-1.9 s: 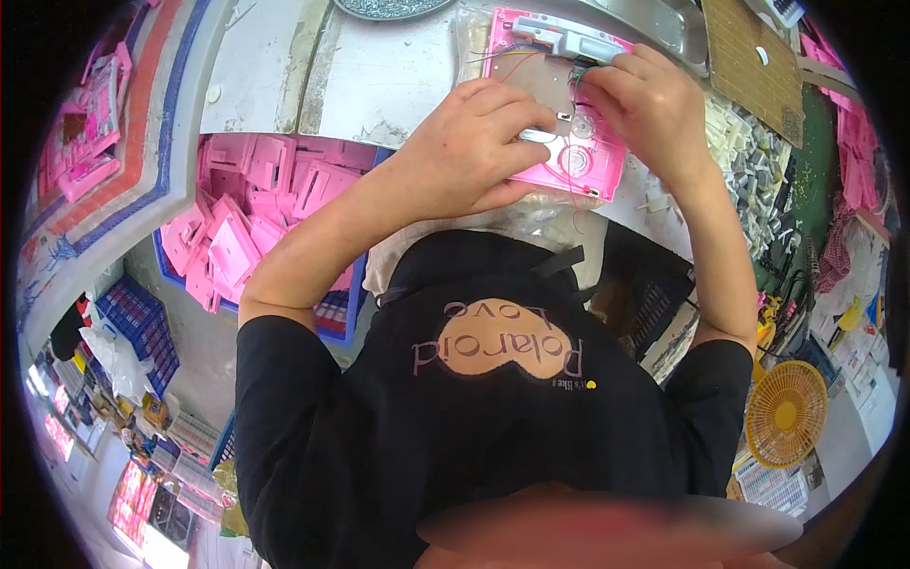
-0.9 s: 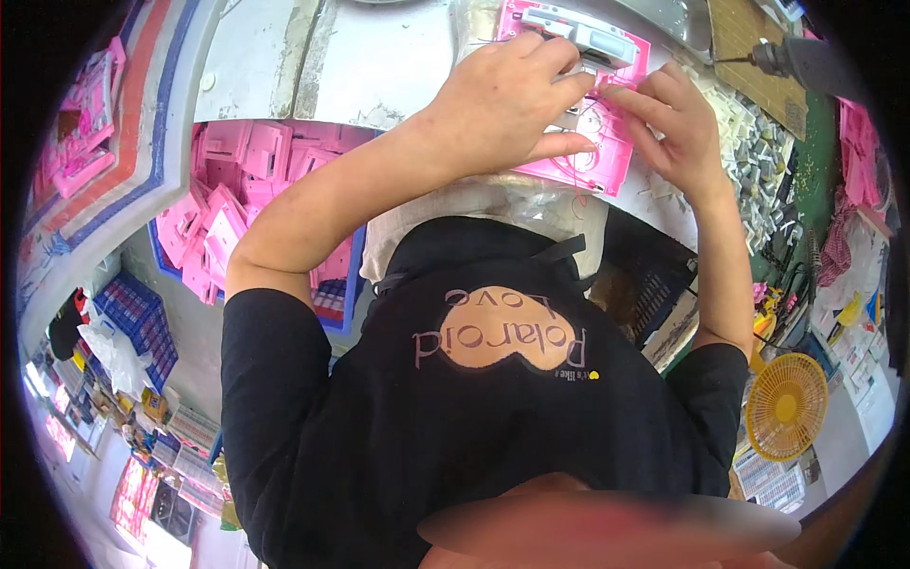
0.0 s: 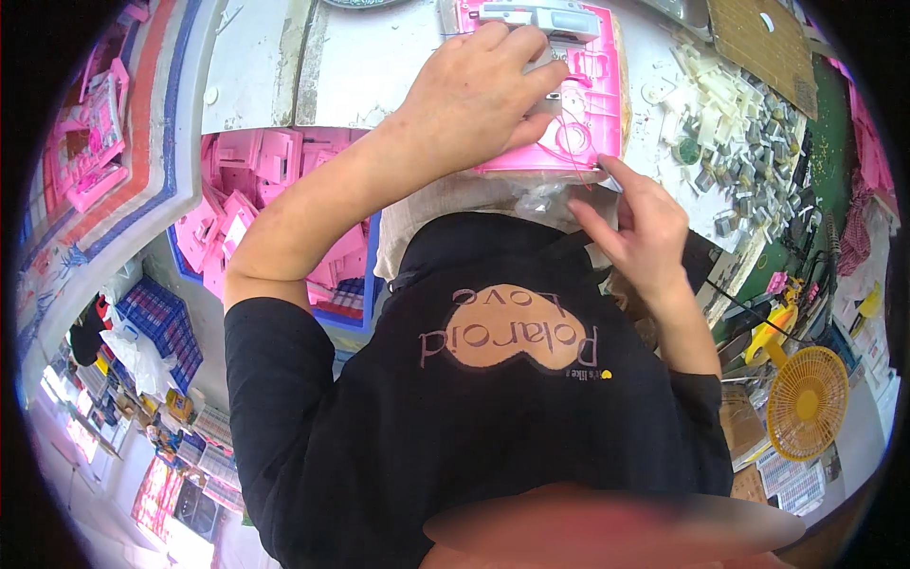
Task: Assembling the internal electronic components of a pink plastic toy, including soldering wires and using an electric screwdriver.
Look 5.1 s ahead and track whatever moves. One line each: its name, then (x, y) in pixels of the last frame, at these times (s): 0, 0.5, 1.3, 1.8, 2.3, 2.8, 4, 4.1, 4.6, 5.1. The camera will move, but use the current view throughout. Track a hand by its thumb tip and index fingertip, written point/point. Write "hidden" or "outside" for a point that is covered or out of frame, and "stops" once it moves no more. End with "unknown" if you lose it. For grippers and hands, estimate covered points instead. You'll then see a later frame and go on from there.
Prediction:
white plastic latch piece: hidden hidden hidden hidden hidden hidden (719, 101) (728, 113) (644, 176) (689, 220)
left hand: (544, 111)/(557, 74) (535, 205)/(556, 192) (479, 185)/(475, 167) (462, 164)/(471, 153) (468, 166)/(473, 152) (469, 159)/(477, 145) outside outside (570, 151)/(589, 158) (601, 99)/(604, 89)
right hand: (580, 197)/(603, 162) (572, 204)/(576, 160) (498, 176)/(499, 152) unknown

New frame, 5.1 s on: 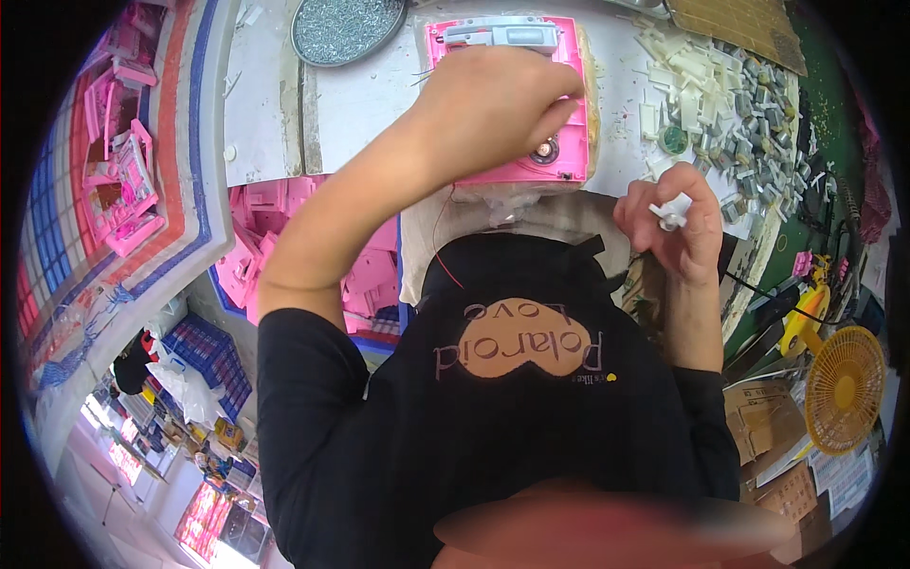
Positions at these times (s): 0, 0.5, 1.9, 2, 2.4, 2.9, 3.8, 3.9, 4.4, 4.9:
white plastic latch piece: (671, 212) (670, 190) (556, 110) (554, 111) (554, 111) hidden hidden hidden hidden hidden
small gray metal solenoid: hidden hidden hidden hidden hidden (708, 172) (740, 176) (738, 185) (735, 194) (729, 198)
left hand: (563, 109)/(567, 97) (555, 101)/(557, 91) (520, 81)/(516, 77) (521, 84)/(516, 77) (541, 147)/(546, 120) (569, 161)/(580, 144) (763, 43)/(754, 34) (768, 48)/(757, 36) (770, 48)/(755, 33) (770, 41)/(759, 35)
right hand: (700, 222)/(649, 188) (698, 196)/(651, 171) (567, 129)/(559, 99) (563, 128)/(555, 100) (572, 126)/(571, 102) (698, 172)/(712, 171) (742, 205)/(748, 203) (740, 214)/(746, 211) (733, 222)/(739, 217) (727, 227)/(735, 219)

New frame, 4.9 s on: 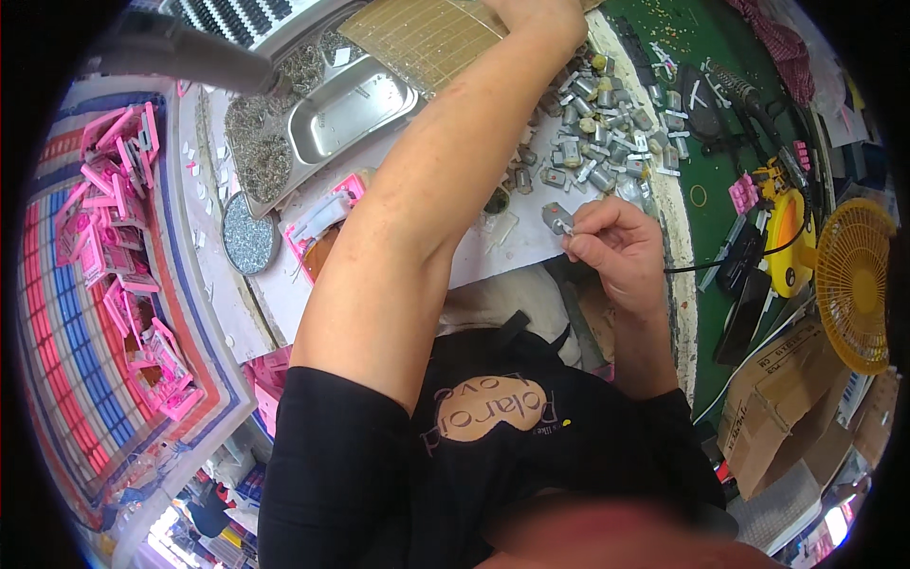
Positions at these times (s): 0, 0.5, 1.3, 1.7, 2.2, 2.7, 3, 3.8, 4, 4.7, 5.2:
pink toy housing with circuit board and wires: (330, 235) (330, 235) (330, 235) (330, 235) (330, 235) (330, 235) (330, 235) (352, 257) stops
small gray metal solenoid: (557, 219) (576, 200) (510, 188) (402, 258) (400, 276) (394, 291) (396, 268) (389, 210) (389, 211) hidden hidden
left hand: (557, 3)/(552, 6) outside (390, 283)/(393, 267) (391, 291)/(377, 265) (384, 292)/(366, 277) (383, 300)/(373, 292) (362, 283)/(338, 272) (335, 267)/(321, 263) (334, 264)/(320, 261) (339, 265)/(326, 265) (334, 263)/(329, 261)
right hand: (571, 248)/(578, 234) (569, 228)/(577, 191) (521, 203)/(489, 181) (405, 281)/(383, 243) (407, 289)/(380, 257) (409, 299)/(375, 299) (412, 273)/(380, 271) (393, 219)/(382, 199) (397, 216)/(381, 199) (323, 241)/(322, 239) (335, 238)/(318, 238)

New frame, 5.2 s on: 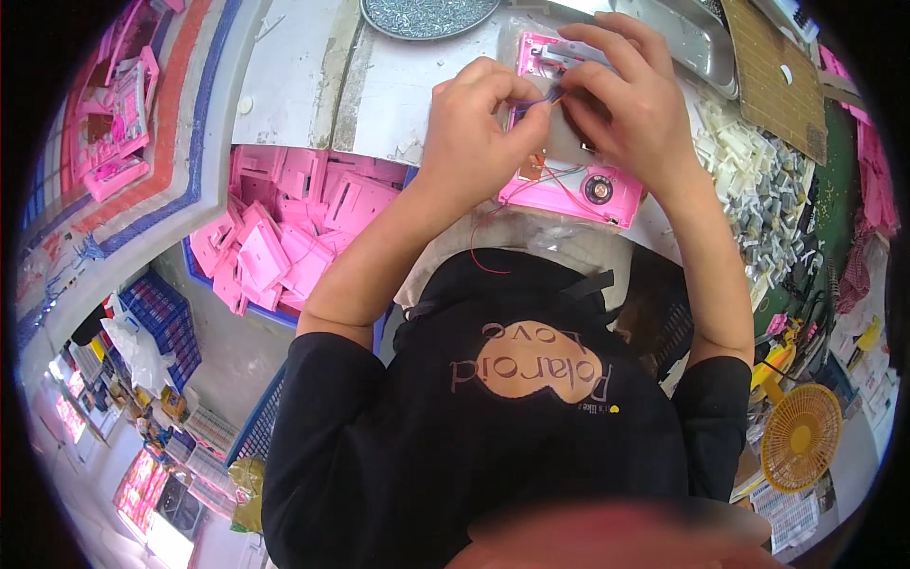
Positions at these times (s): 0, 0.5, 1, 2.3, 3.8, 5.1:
left hand: (542, 112)/(533, 104) (524, 81)/(521, 88) (527, 105)/(516, 93) (625, 120)/(626, 111) (615, 124)/(615, 115) (621, 120)/(619, 112)
right hand: (575, 95)/(574, 80) (576, 92)/(583, 80) (554, 87)/(550, 72) (652, 131)/(663, 119) (680, 242)/(701, 217) (671, 222)/(689, 198)

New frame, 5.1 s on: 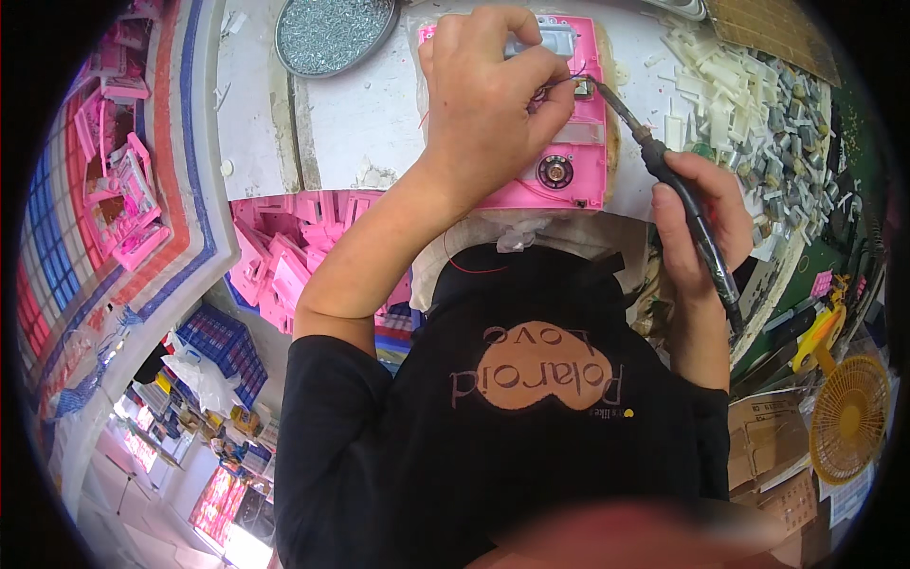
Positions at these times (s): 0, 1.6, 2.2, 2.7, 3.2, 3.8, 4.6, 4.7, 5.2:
black-handled soldering iron: (665, 171) (698, 191) (692, 192) (689, 194) (673, 189) (668, 180) (691, 188) (706, 174) (733, 152)
left hand: (563, 84)/(554, 76) (563, 92)/(560, 82) (561, 89)/(566, 74) (567, 103)/(567, 95) (568, 103)/(557, 93) (570, 104)/(557, 94) (563, 104)/(554, 95) stops
right hand: (654, 189)/(671, 155) (685, 212)/(709, 179) (678, 214)/(702, 180) (674, 214)/(698, 180) (664, 211)/(683, 175) (660, 203)/(677, 165) (679, 208)/(706, 178) (687, 201)/(722, 169) (703, 217)/(732, 142)

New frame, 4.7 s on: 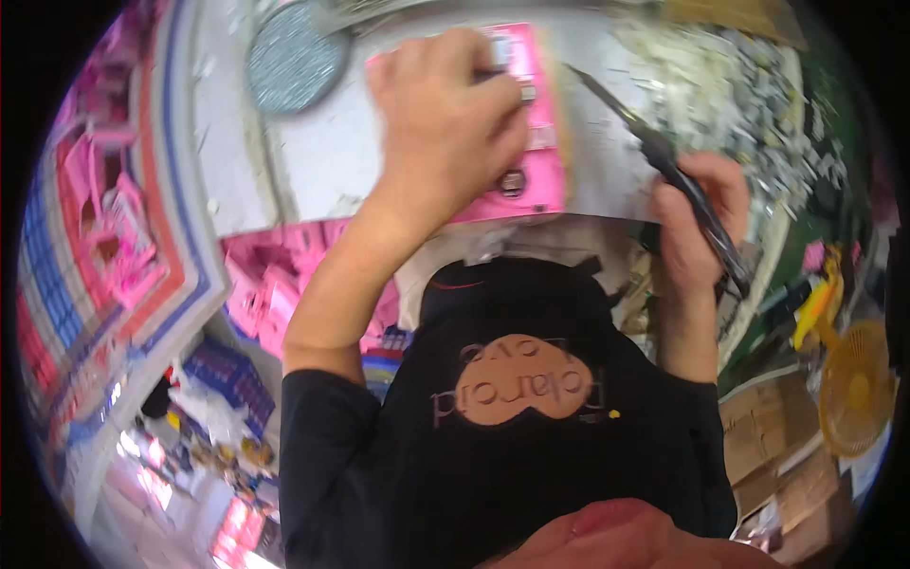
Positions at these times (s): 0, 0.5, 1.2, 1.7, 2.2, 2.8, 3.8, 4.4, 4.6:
black-handled soldering iron: (665, 159) (687, 131) (656, 133) (680, 124) (679, 125) (633, 114) (655, 120) (562, 67) (566, 57)
left hand: (509, 116)/(504, 105) (509, 115)/(497, 106) (509, 114)/(497, 106) (491, 114)/(479, 87) (415, 125)/(402, 113) (638, 240)/(637, 279) (396, 133)/(377, 131) (489, 110)/(486, 95) (491, 112)/(493, 99)
right hand: (649, 190)/(681, 151) (665, 204)/(686, 120) (646, 160)/(652, 130) (672, 164)/(685, 127) (670, 143)/(685, 114) (617, 159)/(612, 103) (601, 143)/(616, 99) (517, 109)/(515, 50) (513, 101)/(523, 36)

